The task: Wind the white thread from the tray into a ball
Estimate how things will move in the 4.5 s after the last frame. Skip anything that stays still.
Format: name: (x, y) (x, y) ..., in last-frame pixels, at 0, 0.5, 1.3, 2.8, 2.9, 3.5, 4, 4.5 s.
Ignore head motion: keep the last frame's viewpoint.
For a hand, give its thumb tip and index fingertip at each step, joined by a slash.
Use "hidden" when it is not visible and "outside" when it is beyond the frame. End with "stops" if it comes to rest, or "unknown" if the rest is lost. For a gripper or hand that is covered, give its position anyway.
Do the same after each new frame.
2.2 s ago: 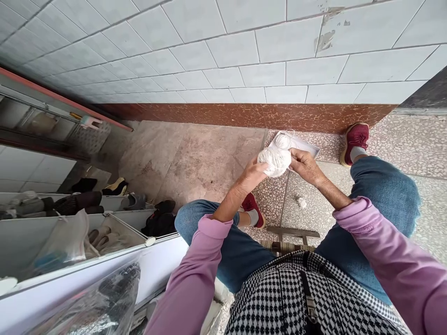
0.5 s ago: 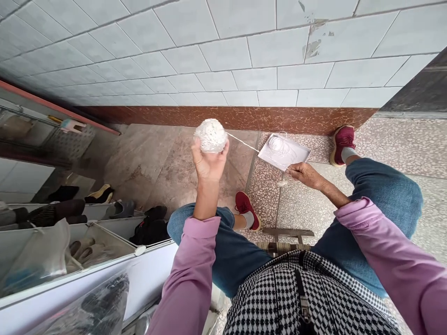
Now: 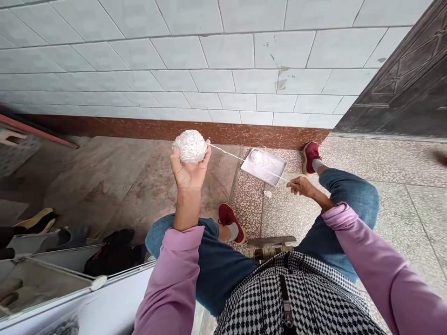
large white thread ball: (190, 147) (225, 164) hidden (253, 180) (254, 183) (228, 171) (161, 150) hidden
left hand: (176, 143)/(184, 140) (220, 159)/(222, 156) unknown
right hand: (285, 186)/(290, 192) (277, 181)/(267, 170) (262, 183)/(268, 191) (258, 200)/(264, 210) (262, 195)/(269, 203) (270, 192)/(275, 197) (284, 190)/(291, 196) (303, 176)/(305, 180)

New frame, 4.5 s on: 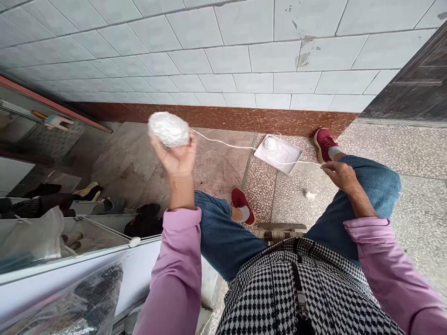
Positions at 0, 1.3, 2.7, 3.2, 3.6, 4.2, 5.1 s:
large white thread ball: hidden (278, 182) (277, 178) (276, 178) (279, 179) (265, 169) (273, 173)
right hand: (319, 165)/(321, 169) (284, 166)/(291, 176) (280, 166)/(285, 174) (283, 166)/(286, 173) (285, 168)/(289, 176) (268, 186)/(272, 194) (275, 183)/(278, 193)

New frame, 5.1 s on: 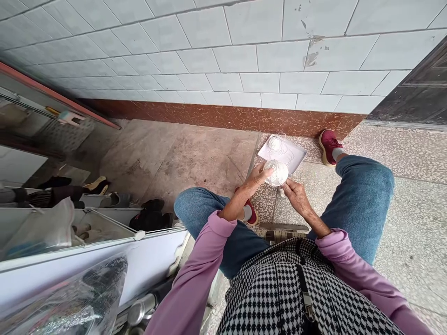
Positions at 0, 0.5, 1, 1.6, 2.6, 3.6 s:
large white thread ball: (276, 173) (285, 187) (281, 180) (277, 172) (278, 183) (245, 158)
left hand: (273, 169)/(275, 165) (280, 186)/(284, 176) unknown
right hand: (278, 183)/(280, 193) (288, 171)/(298, 178) (283, 177)/(285, 182) (283, 181)/(280, 186) (289, 173)/(287, 175) (280, 188)/(278, 178)

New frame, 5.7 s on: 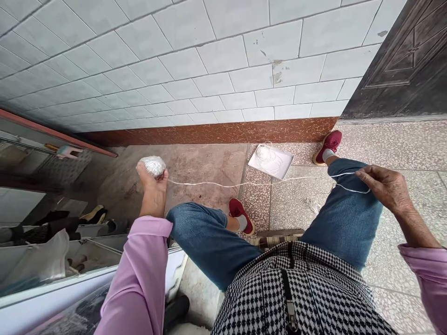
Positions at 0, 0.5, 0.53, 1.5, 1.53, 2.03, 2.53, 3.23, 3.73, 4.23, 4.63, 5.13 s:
large white thread ball: hidden (235, 163) (238, 165) (261, 163) (261, 161) (261, 181) (260, 181) (270, 193) (260, 178) (270, 192) (258, 176) (267, 193)
right hand: (354, 172)/(357, 177) (345, 180)/(346, 184) (345, 180)/(346, 184) (334, 172)/(334, 174) (331, 171)/(329, 171) (262, 182)/(258, 186) (258, 198)/(257, 192) (271, 177)/(279, 185) (260, 197)/(270, 207) (274, 177)/(284, 187) (262, 193)/(270, 203) (273, 179)/(282, 184)

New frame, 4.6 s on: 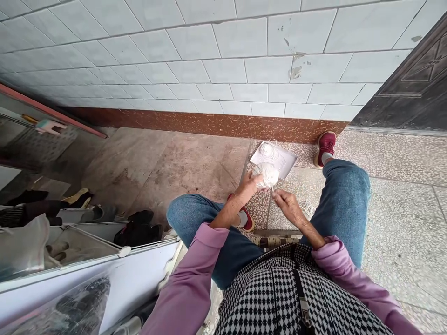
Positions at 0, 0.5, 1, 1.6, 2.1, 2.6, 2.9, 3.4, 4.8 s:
large white thread ball: (266, 175) (275, 195) (277, 192) (271, 187) (277, 198) (268, 182) (272, 190) (279, 199) hidden
left hand: (265, 177)/(268, 172) (276, 194)/(280, 185) (273, 197)/(279, 183) (276, 192)/(273, 176) (272, 194)/(278, 188) (273, 192)/(266, 171) (276, 195)/(275, 179) (270, 190)/(278, 183) unknown
right hand: (270, 194)/(276, 204) (285, 181)/(292, 187) (278, 187)/(284, 195) (277, 195)/(283, 203) (279, 184)/(284, 192) (266, 203)/(269, 212) (281, 192)/(287, 201) (278, 184)/(285, 193) (313, 209)/(304, 203)

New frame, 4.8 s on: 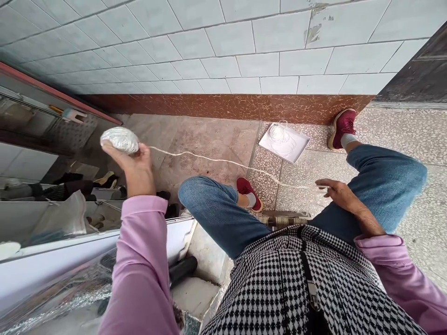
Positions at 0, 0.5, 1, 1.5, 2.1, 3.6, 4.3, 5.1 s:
large white thread ball: hidden (176, 130) (273, 153) (276, 160) (273, 162) (273, 159) (280, 171) (283, 174)
right hand: (323, 191)/(314, 185) (322, 176)/(316, 167) (270, 164)/(267, 160) (278, 175)/(283, 186) (285, 176)/(289, 187) (272, 182)/(278, 191) (289, 160)/(293, 171) (286, 167)/(291, 174)

